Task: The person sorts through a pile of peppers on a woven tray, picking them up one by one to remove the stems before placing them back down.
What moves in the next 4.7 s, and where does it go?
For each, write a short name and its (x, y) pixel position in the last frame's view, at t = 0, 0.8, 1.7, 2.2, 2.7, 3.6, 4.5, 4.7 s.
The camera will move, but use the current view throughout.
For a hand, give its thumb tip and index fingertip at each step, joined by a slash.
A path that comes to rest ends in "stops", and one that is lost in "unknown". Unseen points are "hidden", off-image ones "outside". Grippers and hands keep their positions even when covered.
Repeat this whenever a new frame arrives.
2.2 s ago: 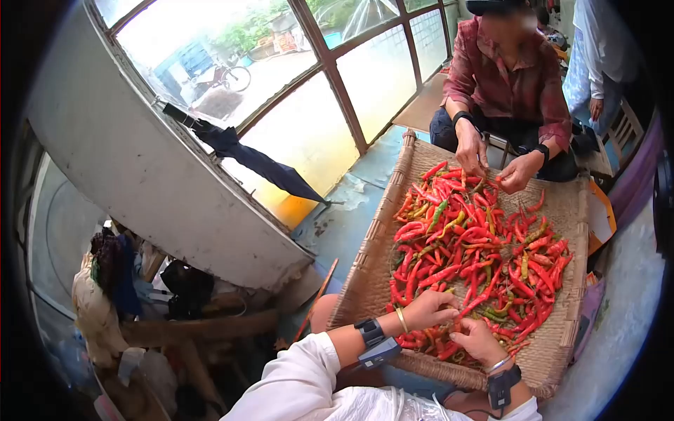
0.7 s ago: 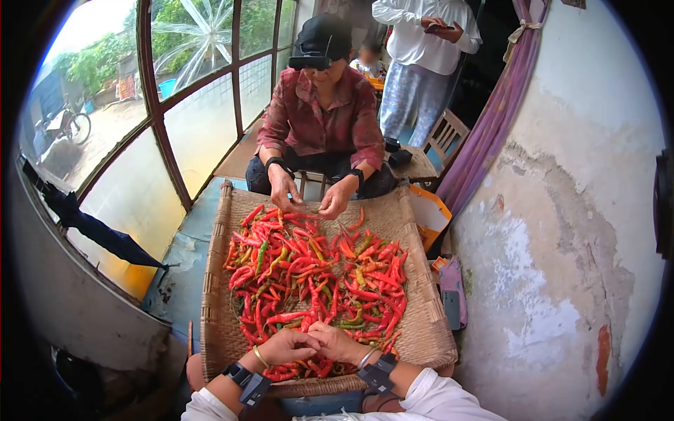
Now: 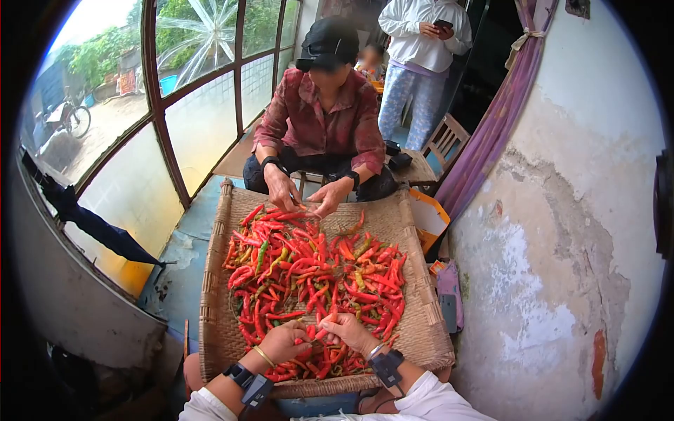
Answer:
long red pepper: hidden hidden (317, 334) (343, 304) hidden hidden hidden hidden
curved red pepper: hidden hidden hidden hidden hidden hidden (306, 337) (353, 294)
left hand: (310, 346)/(310, 339) (306, 337)/(304, 326) (291, 335)/(289, 331) (289, 336)/(288, 331) (302, 344)/(302, 339) (297, 363)/(294, 355) (297, 335)/(295, 330) (273, 313)/(270, 307)
right hand: (323, 322)/(319, 326) (339, 314)/(334, 313) (318, 345)/(330, 344) (351, 305)/(347, 309) (308, 340)/(305, 332) (308, 351)/(305, 342) (314, 342)/(312, 339) (367, 297)/(362, 288)

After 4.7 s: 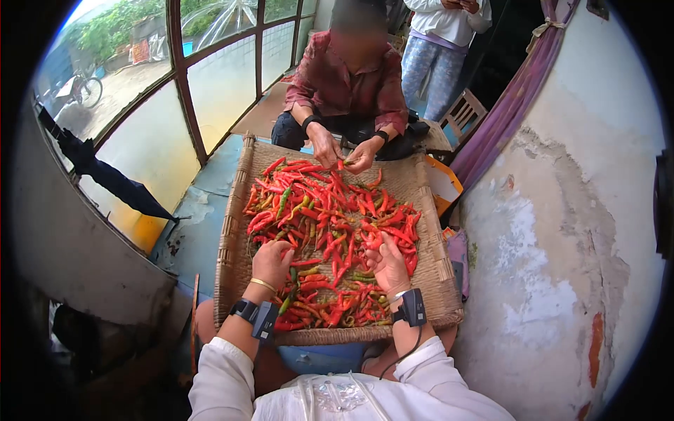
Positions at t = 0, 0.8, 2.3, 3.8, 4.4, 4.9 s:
left hand: (293, 256)/(290, 250) (288, 266)/(282, 260) (319, 301)/(321, 298) (309, 273)/(310, 256) unknown
right hand: (386, 243)/(380, 235) (345, 270)/(340, 268) (332, 277)/(331, 283) (333, 313)/(335, 306) (334, 303)/(333, 301) (341, 284)/(336, 287)

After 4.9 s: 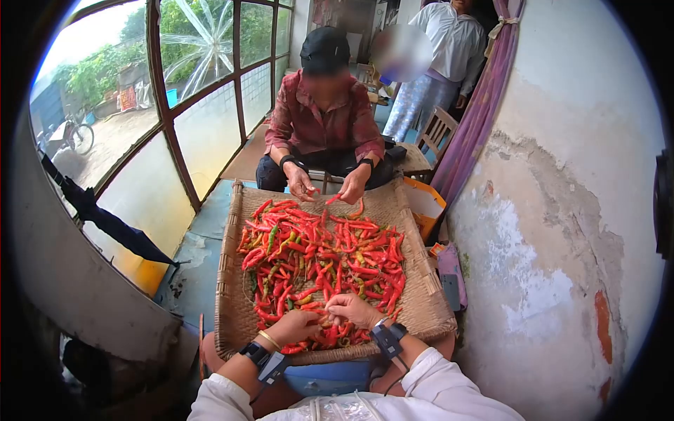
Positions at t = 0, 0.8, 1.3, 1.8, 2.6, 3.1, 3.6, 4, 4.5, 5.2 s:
left hand: (319, 330)/(319, 323) (316, 326)/(313, 322) (295, 307)/(293, 304) (301, 323)/(299, 314) (308, 321)/(303, 312) (303, 319)/(302, 315) (290, 310)/(287, 305) (302, 309)/(303, 296) (302, 313)/(299, 304) (302, 330)/(297, 322)
right hand: (330, 307)/(326, 310) (328, 307)/(324, 308) (330, 293)/(327, 291) (323, 312)/(324, 308) (321, 303)/(317, 301) (401, 256)/(399, 255) (298, 304)/(295, 294) (308, 312)/(311, 303) (309, 309)/(307, 312) (344, 281)/(344, 277)

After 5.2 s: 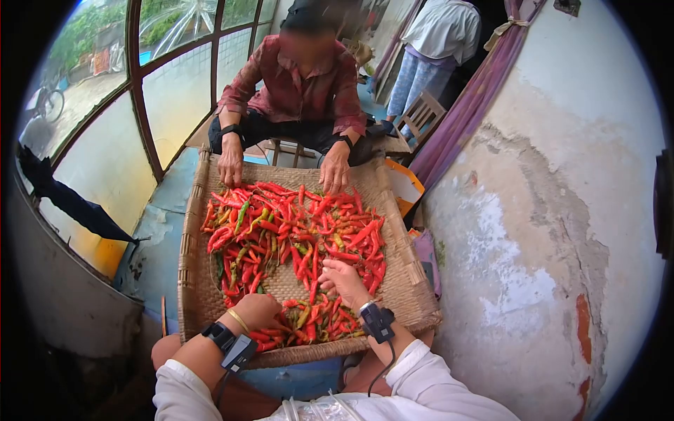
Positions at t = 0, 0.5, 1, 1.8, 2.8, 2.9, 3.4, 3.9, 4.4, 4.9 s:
yellow-green pepper: hidden hidden hidden (298, 292) (385, 243) stops
left hand: (278, 325)/(272, 315) (270, 311)/(265, 308) (290, 313)/(293, 297) (293, 310)/(285, 303) (284, 306)/(278, 302) (287, 307)/(281, 302) (281, 306)/(275, 301) (263, 298)/(259, 298) (282, 327)/(272, 318) (299, 311)/(292, 301)
right hand: (325, 268)/(323, 263) (299, 338)/(288, 328) (298, 318)/(300, 314) (302, 286)/(299, 287) (289, 302)/(286, 289) (287, 301)/(285, 293) (306, 281)/(307, 283) (332, 260)/(331, 259) (316, 331)/(307, 326) (299, 287)/(297, 289)

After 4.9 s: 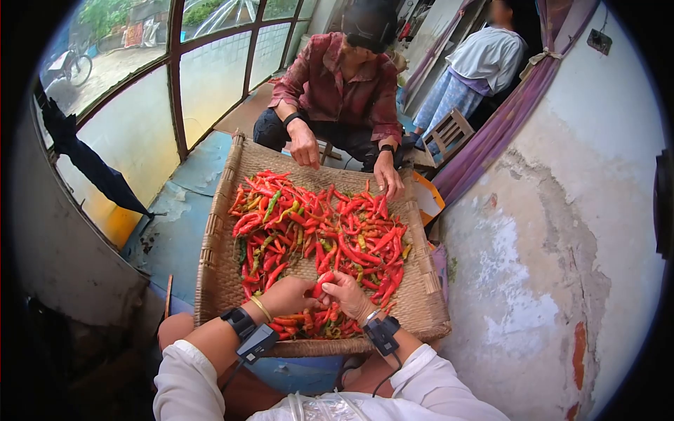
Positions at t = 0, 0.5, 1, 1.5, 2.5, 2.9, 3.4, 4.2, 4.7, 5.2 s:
tapered red pepper: hidden hidden hidden hidden (335, 287) (335, 305) (350, 306) hidden hidden hidden
short green pepper: hidden hidden hidden hidden hidden hidden (346, 283) (339, 284) (402, 235) (402, 235)
long green pepper: (272, 204) (272, 204) (274, 198) (291, 217) (327, 254) stops
left hand: (322, 304)/(316, 294) (298, 305)/(295, 301) (291, 298)/(288, 296) (284, 297)/(283, 296) (297, 286)/(299, 272) (315, 299)/(322, 281) (335, 315)/(333, 307) (317, 279)/(319, 282) (312, 292)/(314, 288) (304, 308)/(305, 300)
right hand: (325, 281)/(323, 283) (366, 247)/(360, 244) (267, 235)/(261, 206) (273, 231)/(268, 220) (326, 286)/(320, 276) (336, 290)/(329, 283) (357, 292)/(342, 290) (361, 290)/(356, 282) (400, 237)/(406, 230) (318, 315)/(316, 302)

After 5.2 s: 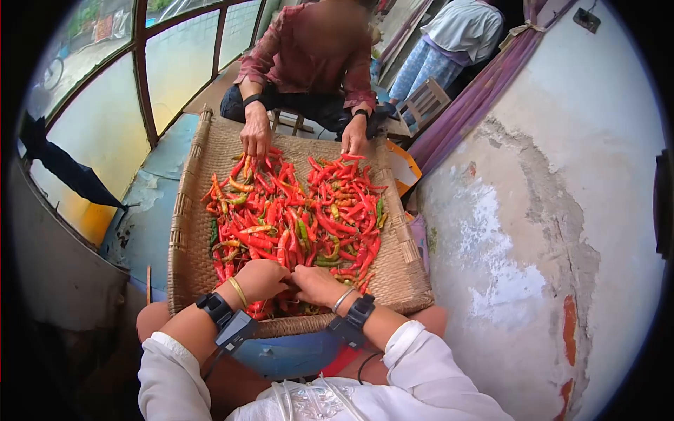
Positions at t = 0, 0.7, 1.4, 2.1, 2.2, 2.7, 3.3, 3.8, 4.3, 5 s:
red pepper: hidden hidden hidden hidden hidden hidden hidden (285, 277) (300, 265) hidden
left hand: (283, 289)/(283, 280) (295, 281)/(292, 273) (280, 285)/(275, 277) (284, 273)/(285, 263) (283, 272)/(285, 264) (282, 281)/(278, 276) (274, 288)/(273, 285) (280, 286)/(273, 280) (294, 280)/(290, 275) (279, 308)/(274, 295)
right hand: (299, 295)/(295, 281) (303, 274)/(301, 268) (289, 288)/(289, 276) (287, 275)/(289, 274) (291, 281)/(296, 279) (356, 251)/(349, 260) (285, 296)/(285, 284) (287, 289)/(293, 281) (311, 248)/(308, 249) (313, 279)/(308, 269)

